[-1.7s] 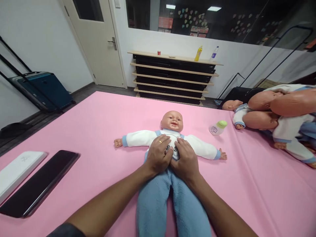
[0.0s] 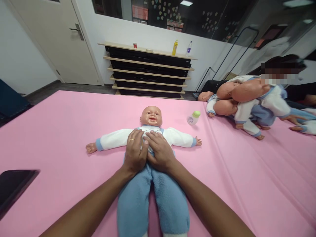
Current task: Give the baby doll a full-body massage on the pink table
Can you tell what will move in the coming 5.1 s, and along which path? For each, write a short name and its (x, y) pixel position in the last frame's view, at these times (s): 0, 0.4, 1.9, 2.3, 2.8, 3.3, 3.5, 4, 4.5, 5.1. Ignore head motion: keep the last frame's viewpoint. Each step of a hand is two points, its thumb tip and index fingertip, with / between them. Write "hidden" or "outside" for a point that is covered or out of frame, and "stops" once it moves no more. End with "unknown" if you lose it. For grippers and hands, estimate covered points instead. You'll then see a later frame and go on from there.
left hand: (147, 141)/(147, 132) (149, 143)/(152, 140) (155, 151)/(161, 147) (147, 140)/(150, 132) (152, 151)/(157, 147) (150, 143)/(154, 134) (147, 141)/(149, 134) (152, 153)/(156, 151) (152, 145)/(157, 136) (151, 150)/(153, 152)
right hand: (147, 151)/(144, 137) (150, 148)/(150, 132) (154, 148)/(158, 132) (150, 150)/(148, 138) (151, 149)/(153, 131) (152, 147)/(156, 134) (150, 149)/(149, 144) (149, 151)/(148, 134) (153, 147)/(155, 131) (150, 153)/(148, 146)

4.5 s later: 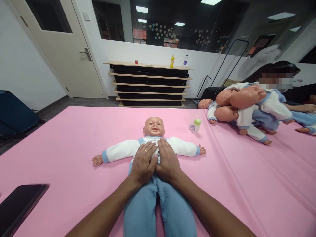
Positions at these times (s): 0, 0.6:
left hand: (156, 155)/(160, 147) (154, 161)/(157, 163)
right hand: (156, 158)/(158, 141) (154, 164)/(151, 156)

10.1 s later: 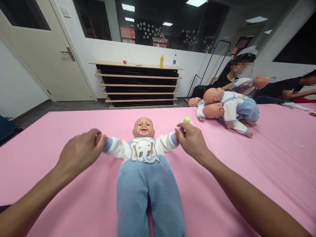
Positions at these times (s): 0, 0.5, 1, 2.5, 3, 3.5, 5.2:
left hand: (106, 137)/(102, 141) (110, 187)/(105, 196) (107, 142)/(104, 143) (108, 189)/(106, 193) (101, 171)/(101, 168) (125, 127)/(124, 128) (108, 151)/(102, 157)
right hand: (179, 130)/(177, 128) (178, 174)/(176, 172) (177, 129)/(175, 125) (184, 171)/(183, 172) (186, 160)/(187, 162) (163, 123)/(165, 125) (179, 140)/(180, 144)

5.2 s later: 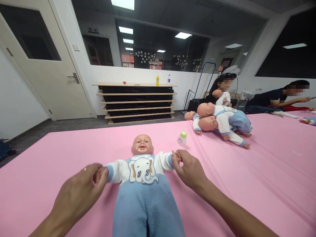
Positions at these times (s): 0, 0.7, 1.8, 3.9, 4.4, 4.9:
left hand: (106, 173)/(100, 179) (130, 147)/(127, 147) (104, 204)/(101, 209) (77, 214)/(76, 199) outside outside
right hand: (175, 156)/(177, 160) (158, 143)/(160, 144) (184, 181)/(182, 182) (196, 172)/(194, 164) unknown

